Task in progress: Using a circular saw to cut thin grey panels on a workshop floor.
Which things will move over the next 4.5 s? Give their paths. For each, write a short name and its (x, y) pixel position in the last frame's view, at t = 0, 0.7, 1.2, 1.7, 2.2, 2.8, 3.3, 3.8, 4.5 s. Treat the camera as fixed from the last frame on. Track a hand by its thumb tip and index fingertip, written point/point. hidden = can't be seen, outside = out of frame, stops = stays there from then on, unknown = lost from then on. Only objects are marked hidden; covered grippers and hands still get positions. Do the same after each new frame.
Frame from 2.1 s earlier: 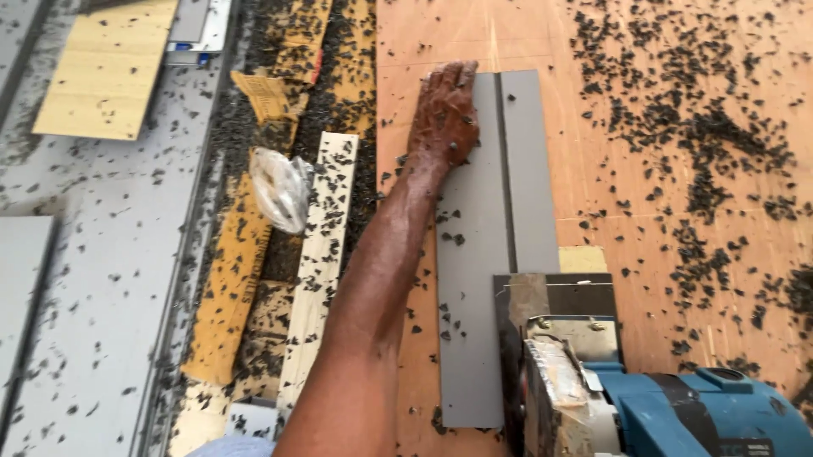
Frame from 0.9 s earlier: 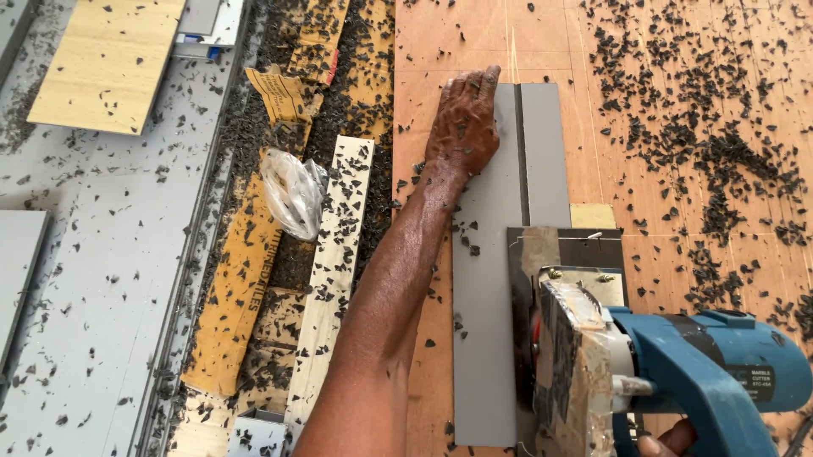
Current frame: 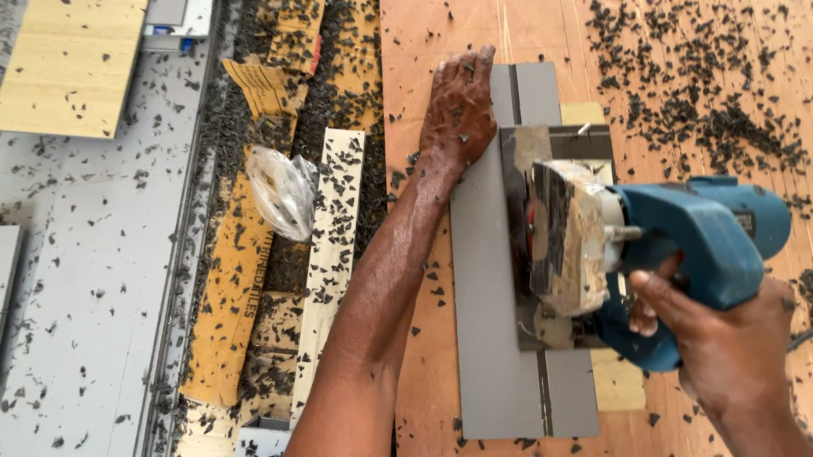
blue circular saw: (619, 241) (602, 172) (603, 122) (585, 81) (579, 34) (613, 229) (617, 276) (619, 307) (599, 158)
left hand: (476, 102)/(481, 43) (493, 100)/(483, 49) (487, 103)/(481, 53) (484, 107)/(484, 55) (482, 103)/(481, 56) (471, 90)/(472, 40) (472, 93)/(473, 43) (476, 92)/(477, 44) (493, 98)/(486, 54)
right hand: (640, 278)/(653, 273) (623, 189)/(627, 187) (626, 122)/(625, 126) (616, 36)/(621, 45) outside (626, 262)/(641, 237) unknown

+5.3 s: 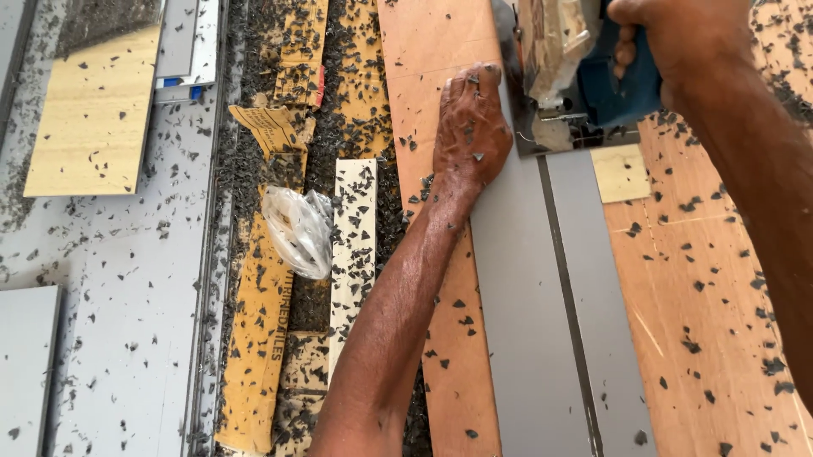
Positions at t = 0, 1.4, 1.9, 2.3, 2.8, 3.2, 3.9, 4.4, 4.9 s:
blue circular saw: (594, 57) (648, 289) (662, 360) (658, 329) (643, 330) (639, 393) (635, 410) (621, 389) (618, 359)
left hand: (492, 117)/(484, 65) (475, 115)/(471, 63) (477, 115)/(472, 62) (477, 122)/(476, 68) (475, 125)/(473, 78) (473, 181)/(475, 137) (474, 226)/(434, 193) (465, 229)/(447, 187) (464, 233)/(447, 187)
right hand: (623, 10)/(626, 19) (677, 332)/(688, 332) (720, 435)/(743, 424) (684, 392)/(709, 395) (680, 393)/(688, 384) outside/(682, 454) outside/(690, 430) outside/(651, 432) (649, 427)/(657, 435)

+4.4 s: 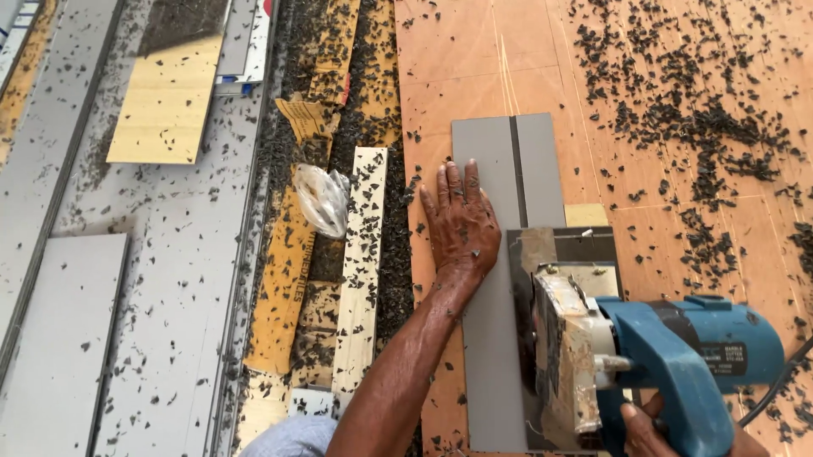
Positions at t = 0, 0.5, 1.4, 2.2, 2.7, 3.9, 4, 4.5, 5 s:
blue circular saw: (614, 350) (605, 303) (589, 214) (580, 171) (572, 134) (562, 40) (559, 32) (570, 35) (620, 158)
right hand: (635, 417)/(639, 387) (629, 356)/(635, 362) (608, 243)/(613, 246) (603, 177)/(606, 179) (586, 130)/(586, 134) (569, 5)/(572, 10) outside/(570, 4) (582, 9)/(585, 10) (648, 151)/(655, 136)

